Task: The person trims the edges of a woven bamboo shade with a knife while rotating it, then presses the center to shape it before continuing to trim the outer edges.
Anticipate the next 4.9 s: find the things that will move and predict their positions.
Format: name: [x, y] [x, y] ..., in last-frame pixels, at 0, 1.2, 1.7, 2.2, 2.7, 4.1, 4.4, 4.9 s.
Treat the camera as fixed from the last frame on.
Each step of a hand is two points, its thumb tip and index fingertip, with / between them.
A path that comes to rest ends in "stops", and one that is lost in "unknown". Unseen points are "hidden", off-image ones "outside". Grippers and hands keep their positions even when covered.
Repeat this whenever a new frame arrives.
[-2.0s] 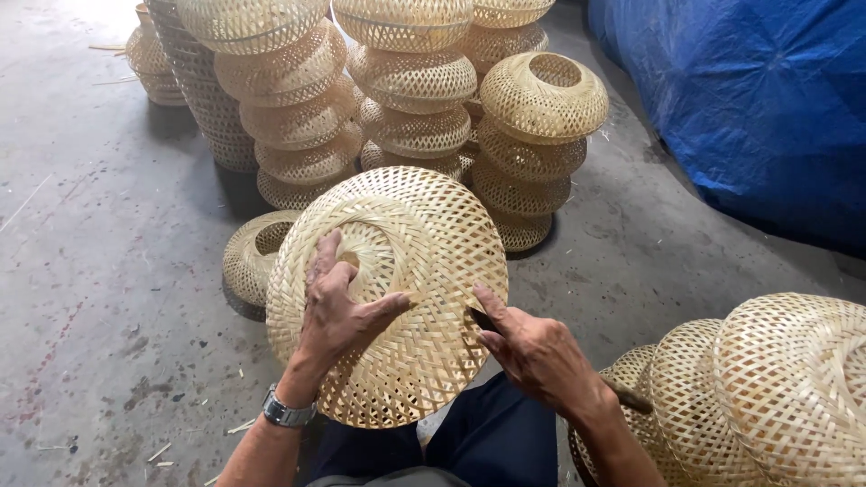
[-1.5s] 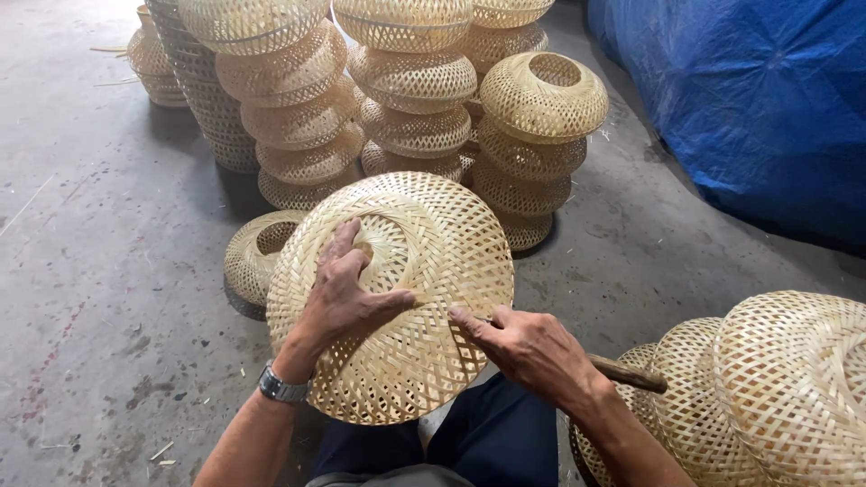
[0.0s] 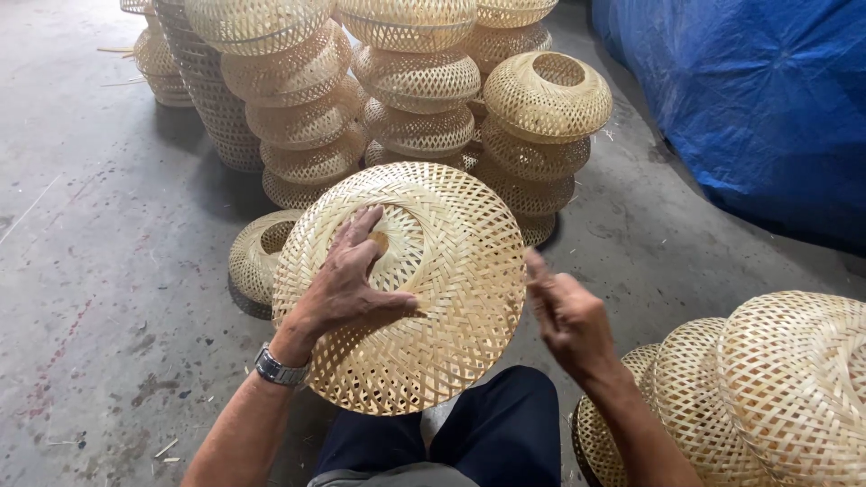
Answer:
round woven bamboo lampshade: [399, 287] [372, 256] [367, 269] [370, 275] [388, 269] [406, 274] [409, 272] [396, 257]
knife with long wooden handle: [575, 331] [483, 391] [485, 382] [546, 365] [569, 349] [578, 353] [562, 356] [547, 388]
left hand: [412, 304]/[383, 257] [436, 308]/[376, 294] [429, 307]/[377, 304] [414, 297]/[367, 288] [421, 294]/[378, 260] [424, 284]/[392, 256] [425, 280]/[402, 239] [427, 270]/[395, 222]
right hand: [523, 294]/[518, 259] [475, 312]/[494, 276] [481, 304]/[488, 277] [500, 323]/[518, 275] [486, 333]/[483, 274] [491, 346]/[461, 309] [485, 336]/[472, 295] [467, 392]/[447, 359]

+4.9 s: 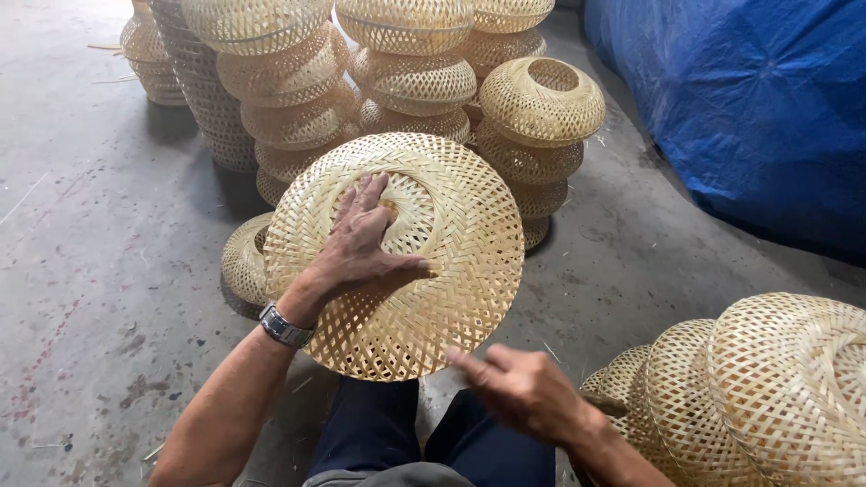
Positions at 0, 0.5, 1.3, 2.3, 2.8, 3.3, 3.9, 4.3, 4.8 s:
round woven bamboo lampshade: [394, 256] [400, 260] [396, 249] [372, 252] [377, 258] [384, 257] [388, 269] [373, 262] [379, 276]
knife with long wooden handle: [544, 387] [570, 358] [531, 402] [505, 358] [504, 390] [525, 354] [539, 377] [510, 369] [503, 367]
left hand: [424, 269]/[392, 221] [428, 270]/[398, 232] [431, 275]/[388, 241] [437, 279]/[383, 252] [427, 280]/[378, 270] [435, 291]/[385, 264] [436, 300]/[388, 282] [444, 302]/[388, 281] [432, 296]/[379, 285]
right hand: [464, 391]/[445, 358] [487, 337]/[486, 277] [452, 394]/[431, 361] [461, 306]/[467, 269] [459, 359]/[457, 322] [470, 317]/[487, 265] [471, 330]/[467, 287] [466, 322]/[468, 287] [462, 322]/[478, 274]

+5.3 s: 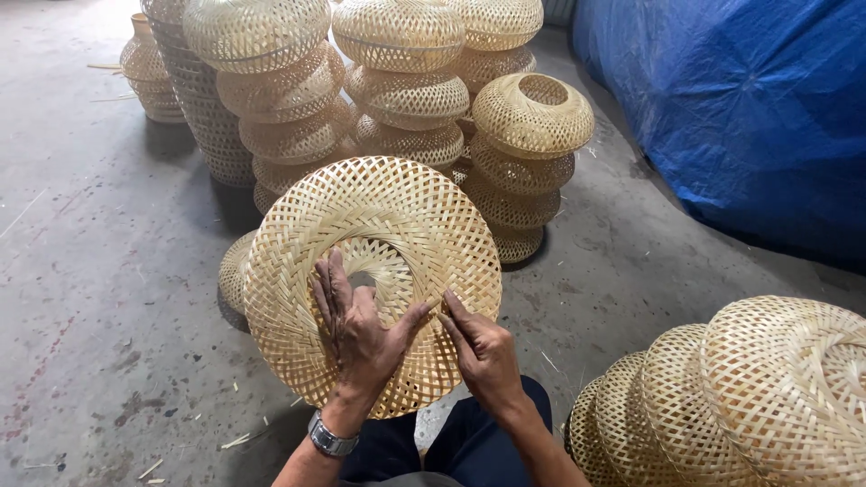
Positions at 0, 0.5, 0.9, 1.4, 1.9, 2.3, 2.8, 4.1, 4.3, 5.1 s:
round woven bamboo lampshade: [374, 285] [378, 282] [388, 279] [375, 277] [375, 281] [384, 282] [375, 274] [370, 281] [371, 288] [402, 293]
knife with long wooden handle: [487, 375] [534, 371] [530, 372] [507, 380] [527, 368] [532, 375] [536, 369] [498, 391] [514, 391] [508, 402]
left hand: [428, 307]/[374, 295] [422, 306]/[370, 289] [425, 309]/[376, 280] [425, 306]/[376, 285] [415, 311]/[369, 290] [404, 307]/[363, 285] [408, 311]/[366, 281] [410, 309]/[358, 291] [395, 307]/[353, 305] [389, 324]/[359, 316]
right hand: [446, 321]/[447, 293] [468, 333]/[476, 282] [464, 334]/[460, 292] [456, 340]/[457, 296] [491, 314]/[490, 282] [494, 329]/[505, 284] [461, 339]/[468, 280] [463, 326]/[472, 285] [490, 325]/[492, 297] [473, 347]/[489, 311]

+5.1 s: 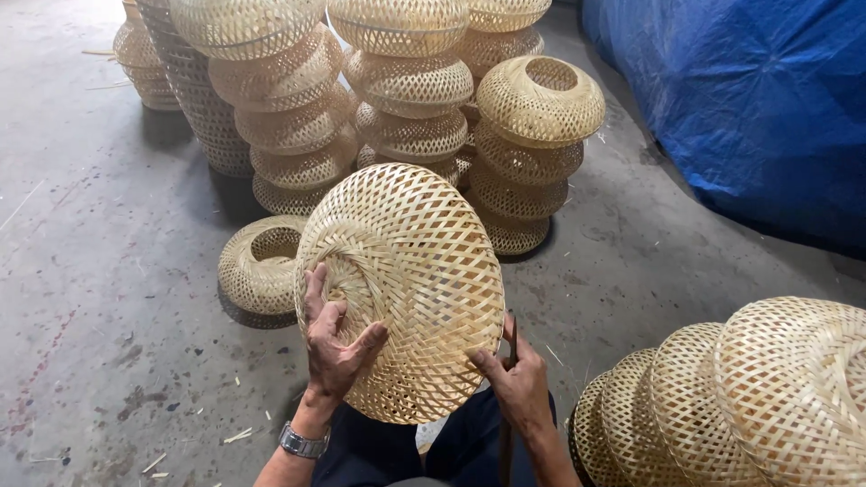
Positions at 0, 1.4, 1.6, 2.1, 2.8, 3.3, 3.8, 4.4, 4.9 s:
round woven bamboo lampshade: [399, 292] [382, 293] [386, 299] [387, 300] [390, 297] [390, 302] [387, 298] [391, 299] [396, 311]
knife with long wooden handle: [509, 403] [562, 364] [558, 364] [574, 374] [564, 372] [550, 378] [554, 378] [571, 367] [581, 379]
left hand: [386, 325]/[355, 316] [404, 339]/[363, 294] [401, 338]/[364, 294] [407, 340]/[369, 292] [410, 341]/[372, 288] [414, 342]/[375, 286] [407, 331]/[370, 290] [403, 336]/[372, 292] [397, 339]/[373, 286]
right hand: [473, 348]/[489, 309] [483, 346]/[472, 298] [487, 350]/[467, 311] [518, 336]/[515, 296] [488, 350]/[489, 295] [471, 360]/[458, 319] [507, 340]/[507, 295] [495, 350]/[470, 313] [519, 342]/[510, 308]

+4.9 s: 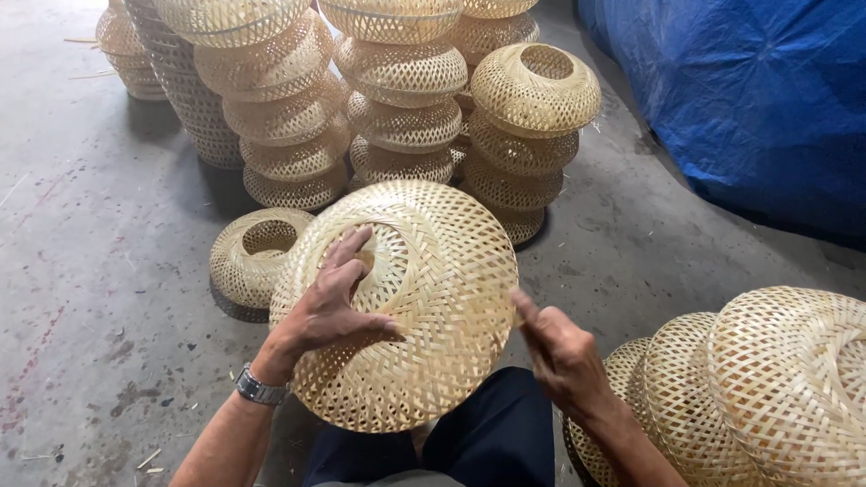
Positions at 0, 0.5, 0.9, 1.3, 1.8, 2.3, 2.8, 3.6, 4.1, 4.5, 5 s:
round woven bamboo lampshade: [394, 304] [387, 270] [383, 276] [386, 287] [375, 282] [378, 283] [366, 288] [370, 277] [378, 278] [383, 273] [383, 273]
knife with long wooden handle: [579, 371] [527, 365] [525, 370] [575, 379] [506, 369] [512, 367] [505, 382] [520, 365] [521, 379] [536, 371] [522, 361]
left hand: [394, 332]/[370, 279] [414, 337]/[373, 276] [416, 332]/[371, 280] [403, 327]/[363, 289] [419, 319]/[370, 284] [417, 331]/[373, 281] [418, 321]/[366, 288] [424, 324]/[374, 276] [424, 323]/[374, 275] [429, 328]/[386, 282] [435, 339]/[392, 290]
right hand: [517, 334]/[507, 300] [479, 332]/[495, 275] [474, 328]/[476, 285] [573, 300]/[585, 272] [460, 335]/[474, 281] [455, 332]/[455, 285] [459, 342]/[454, 302] [458, 326]/[466, 274] [474, 339]/[470, 303] [477, 326]/[490, 279] [451, 325]/[454, 270]

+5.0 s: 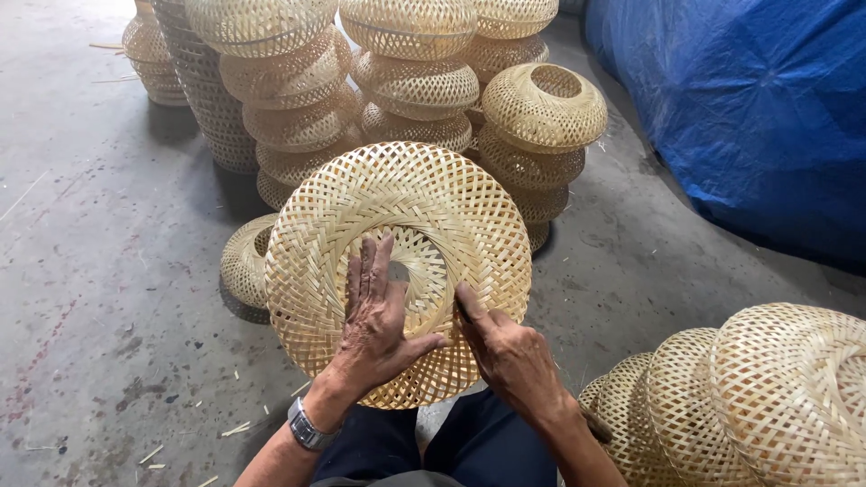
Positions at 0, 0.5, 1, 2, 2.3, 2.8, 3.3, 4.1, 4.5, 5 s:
round woven bamboo lampshade: [398, 275] [399, 283] [409, 297] [439, 265] [423, 274] [423, 292] [425, 313] [408, 303] [381, 282] [376, 276]
knife with long wooden handle: [533, 368] [570, 366] [570, 400] [526, 403] [540, 393] [546, 363] [550, 366] [558, 403] [501, 406] [486, 402]
left hand: [447, 342]/[406, 292] [442, 347]/[400, 292] [434, 333]/[394, 284] [416, 275]/[390, 264] [407, 273]/[373, 265] [408, 299]/[385, 288] [406, 324]/[390, 311] [414, 315]/[386, 307] [430, 324]/[378, 306] [432, 330]/[379, 310]
right hand: [464, 329]/[469, 275] [543, 300]/[549, 270] [558, 322]/[575, 295] [493, 365]/[527, 319] [516, 346]/[537, 312] [495, 322]/[514, 290] [487, 347]/[495, 308] [527, 349]/[539, 311] [472, 351]/[491, 311] [464, 345]/[484, 299]

